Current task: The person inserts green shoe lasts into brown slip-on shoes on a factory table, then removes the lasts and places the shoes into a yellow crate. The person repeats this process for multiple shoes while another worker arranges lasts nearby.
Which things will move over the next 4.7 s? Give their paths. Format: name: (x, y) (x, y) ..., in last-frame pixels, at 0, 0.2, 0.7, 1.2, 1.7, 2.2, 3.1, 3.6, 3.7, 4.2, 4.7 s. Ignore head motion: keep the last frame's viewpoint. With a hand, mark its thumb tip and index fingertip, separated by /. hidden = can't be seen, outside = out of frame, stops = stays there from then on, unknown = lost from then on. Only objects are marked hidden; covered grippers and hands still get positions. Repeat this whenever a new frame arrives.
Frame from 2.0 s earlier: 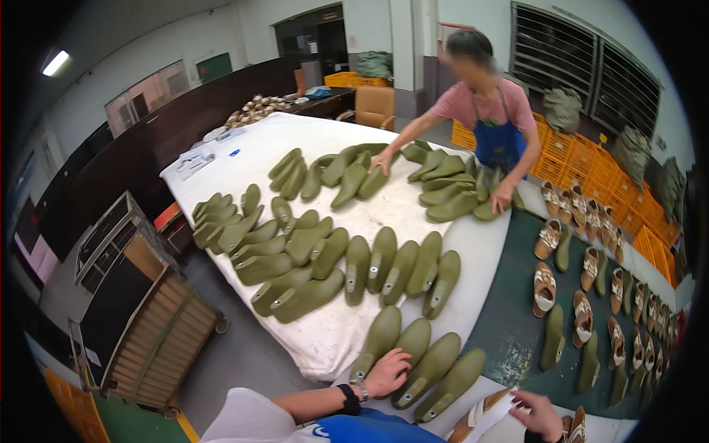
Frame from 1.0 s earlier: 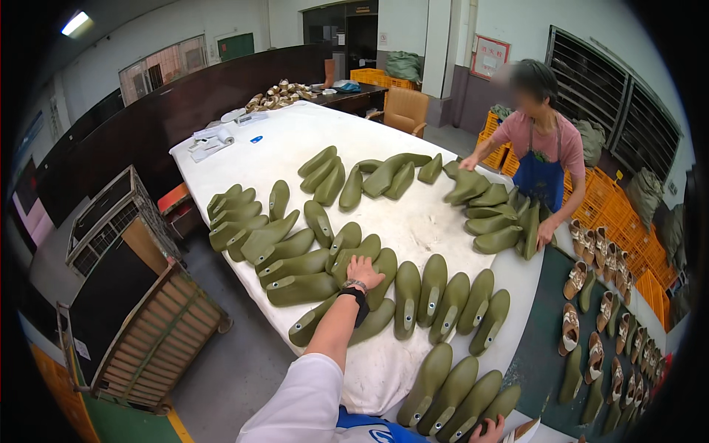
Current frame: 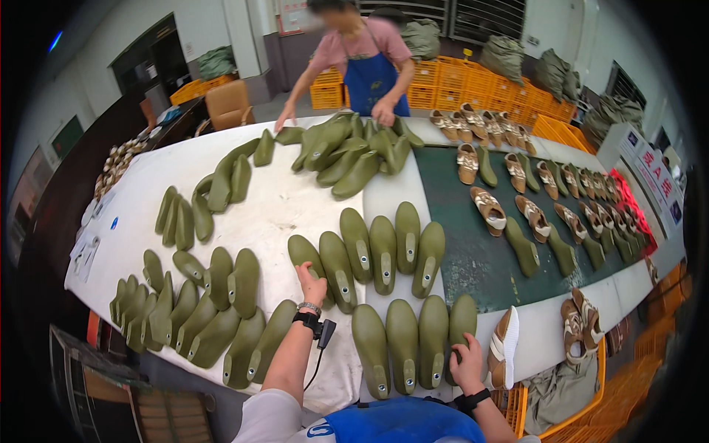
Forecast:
green shoe last: (428, 259) (428, 259) (428, 259) (438, 249) (461, 254) (471, 263) stops
green shoe last: (184, 310) (184, 310) (184, 310) (184, 310) (184, 310) (184, 310) (184, 310) (184, 310) (184, 310) (185, 312) (198, 316)
left hand: (322, 282)/(312, 265) (325, 276)/(316, 260) (371, 327)/(369, 306) (392, 350)/(388, 341) (390, 346)/(386, 338) (392, 341)/(389, 335) (390, 379)/(370, 354) (263, 438)/(254, 421) (255, 439)/(246, 422) (193, 343)/(177, 324) (200, 336)/(190, 313)
right hand: (455, 355)/(456, 350) (453, 355)/(454, 350) (450, 331)/(452, 312) (431, 266)/(431, 256) (468, 274)/(464, 264) (459, 343)/(451, 329) (419, 404)/(401, 392) (276, 383)/(267, 363) (255, 366)/(251, 345) (253, 360)/(255, 344) (245, 379)/(272, 352)

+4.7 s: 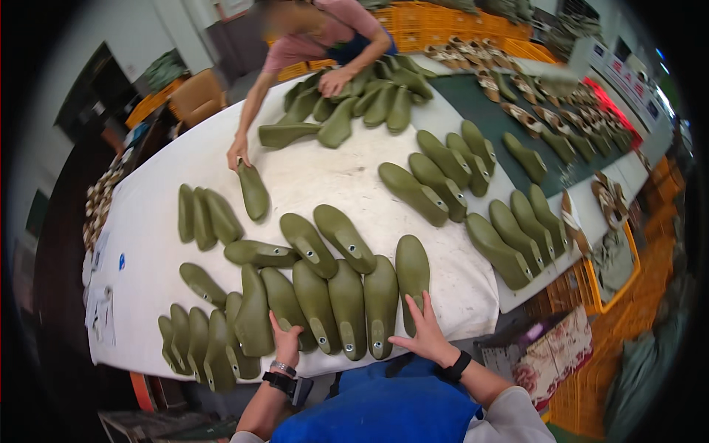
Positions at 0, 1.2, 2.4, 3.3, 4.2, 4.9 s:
green shoe last: (413, 279) (490, 253) stops
green shoe last: (380, 305) (470, 264) stops
green shoe last: (347, 308) (439, 252) stops
green shoe last: (316, 305) (415, 261) stops
green shoe last: (286, 308) (385, 269) stops
green shoe last: (254, 311) (264, 311) (353, 261) (337, 285) stops
green shoe last: (260, 254) (260, 254) (337, 180) (346, 175) stops
green shoe last: (203, 285) (203, 285) (322, 195) (323, 184) stops
green shoe last: (238, 336) (238, 336) hidden (238, 336) (351, 243) (361, 227)
green shoe last: (218, 350) (218, 350) hidden (224, 351) (310, 243) (318, 230)
green shoe last: (197, 343) (196, 343) (196, 321) (206, 347) (288, 224) (299, 207)
green shoe last: (181, 338) (181, 338) (181, 338) (186, 339) (282, 249) (293, 245)
left hand: (301, 328)/(273, 310) (198, 341)/(184, 332) (336, 204)/(323, 188) (187, 350)/(173, 345) (309, 274)/(281, 260) (310, 261)/(295, 246)
right hand: (391, 341)/(410, 295) (287, 343)/(280, 324) (360, 309)/(356, 295) (255, 380)/(240, 369) (360, 305)/(353, 284) (388, 340)/(394, 322)

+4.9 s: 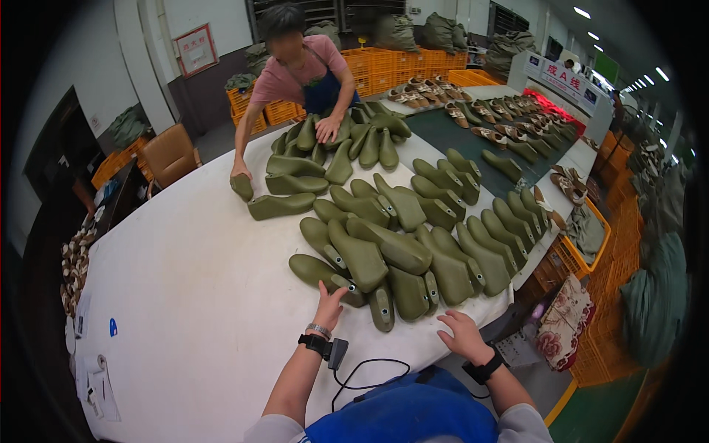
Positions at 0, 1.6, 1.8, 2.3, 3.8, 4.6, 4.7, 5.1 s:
brown and white shoe: (548, 208) (548, 208) (548, 208) (548, 208) (554, 188) (550, 193) stops
left hand: (346, 290)/(320, 282) (490, 295)/(481, 266) (489, 298)/(481, 268) (495, 288)/(477, 266) (553, 195)/(535, 184) (527, 185)/(511, 193) (534, 179)/(515, 179) (533, 181)/(535, 187)
right hand: (440, 334)/(440, 318) (541, 328)/(538, 320) (537, 299)/(533, 291) (537, 252)/(527, 245) (578, 195)/(564, 194) (570, 188)/(556, 186) (568, 182)/(558, 190) (559, 189)/(554, 197)

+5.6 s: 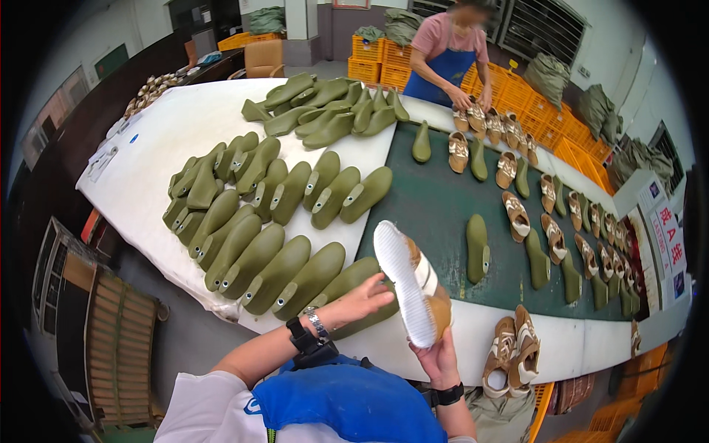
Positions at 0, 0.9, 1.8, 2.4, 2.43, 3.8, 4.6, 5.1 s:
brown and white shoe: (412, 284) (382, 294) (382, 293) (374, 293) (373, 293) (363, 305) (375, 267) (361, 293)
left hand: (390, 293)/(384, 276) (368, 265)/(399, 278) (371, 261)/(398, 274) (364, 261)/(386, 268) (362, 261)/(386, 268) (354, 269)/(378, 280) (353, 252)/(374, 250) (350, 234)/(352, 234)
right hand: (450, 324)/(427, 312) (398, 288)/(398, 270) (397, 358)/(397, 332) (397, 348)/(399, 331) (396, 349)/(398, 331) (376, 295)/(385, 292) (380, 291)/(395, 263) (391, 322)/(392, 299)

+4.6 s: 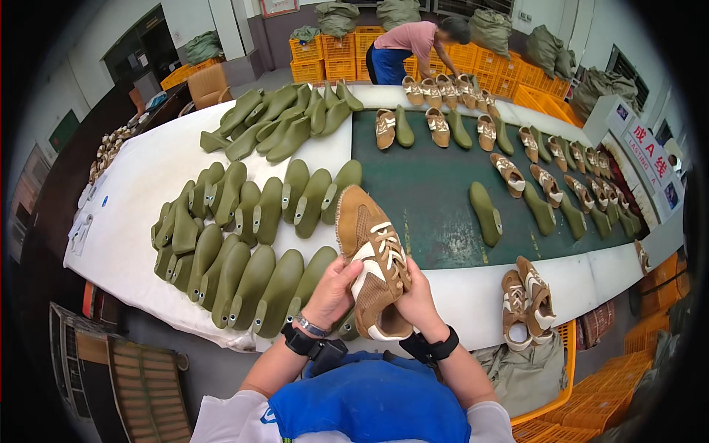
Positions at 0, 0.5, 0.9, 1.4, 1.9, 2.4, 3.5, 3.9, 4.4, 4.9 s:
brown and white shoe: (373, 262) (366, 291) (395, 300) (445, 276) (451, 285) (433, 282) (434, 250) (442, 258) (426, 258) (440, 268)
left hand: (348, 255)/(367, 246) (340, 237)/(342, 237) (364, 240)/(375, 232) (409, 220)/(412, 232) (420, 220)/(420, 222) (386, 200)/(397, 218) (412, 228)/(434, 225) (414, 249)/(446, 252) (418, 242)/(434, 239) (447, 273)/(446, 247)
right hand: (386, 284)/(391, 253) (405, 311)/(399, 288) (411, 304)/(372, 320) (487, 294)/(473, 288) (501, 297)/(494, 290) (482, 309)/(470, 299) (412, 324)/(436, 300) (394, 339)/(407, 313) (411, 297)/(403, 305) (418, 281)/(416, 263)

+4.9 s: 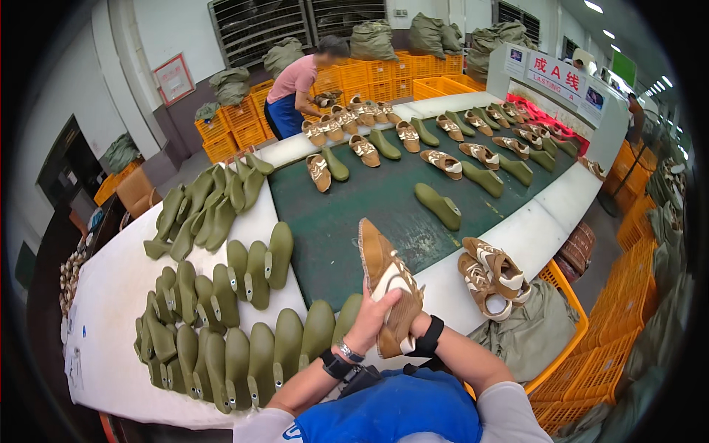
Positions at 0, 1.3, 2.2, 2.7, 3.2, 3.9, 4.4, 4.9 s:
brown and white shoe: (389, 288) (364, 291) (376, 277) (370, 274) (338, 287) (344, 291) (376, 291) (387, 272)
left hand: (393, 290)/(385, 267) (316, 259)/(331, 261) (353, 278)/(339, 259) (371, 291)/(360, 269) (319, 291)/(350, 277) (310, 285)/(348, 271) (304, 259)/(322, 256) (315, 251)/(333, 252)
right hand: (376, 307)/(367, 293) (428, 295)/(374, 304) (407, 323)/(391, 301) (392, 341)/(385, 315) (378, 347)/(370, 314) (367, 357)/(381, 341) (439, 282)/(414, 298) (448, 283)/(437, 298)

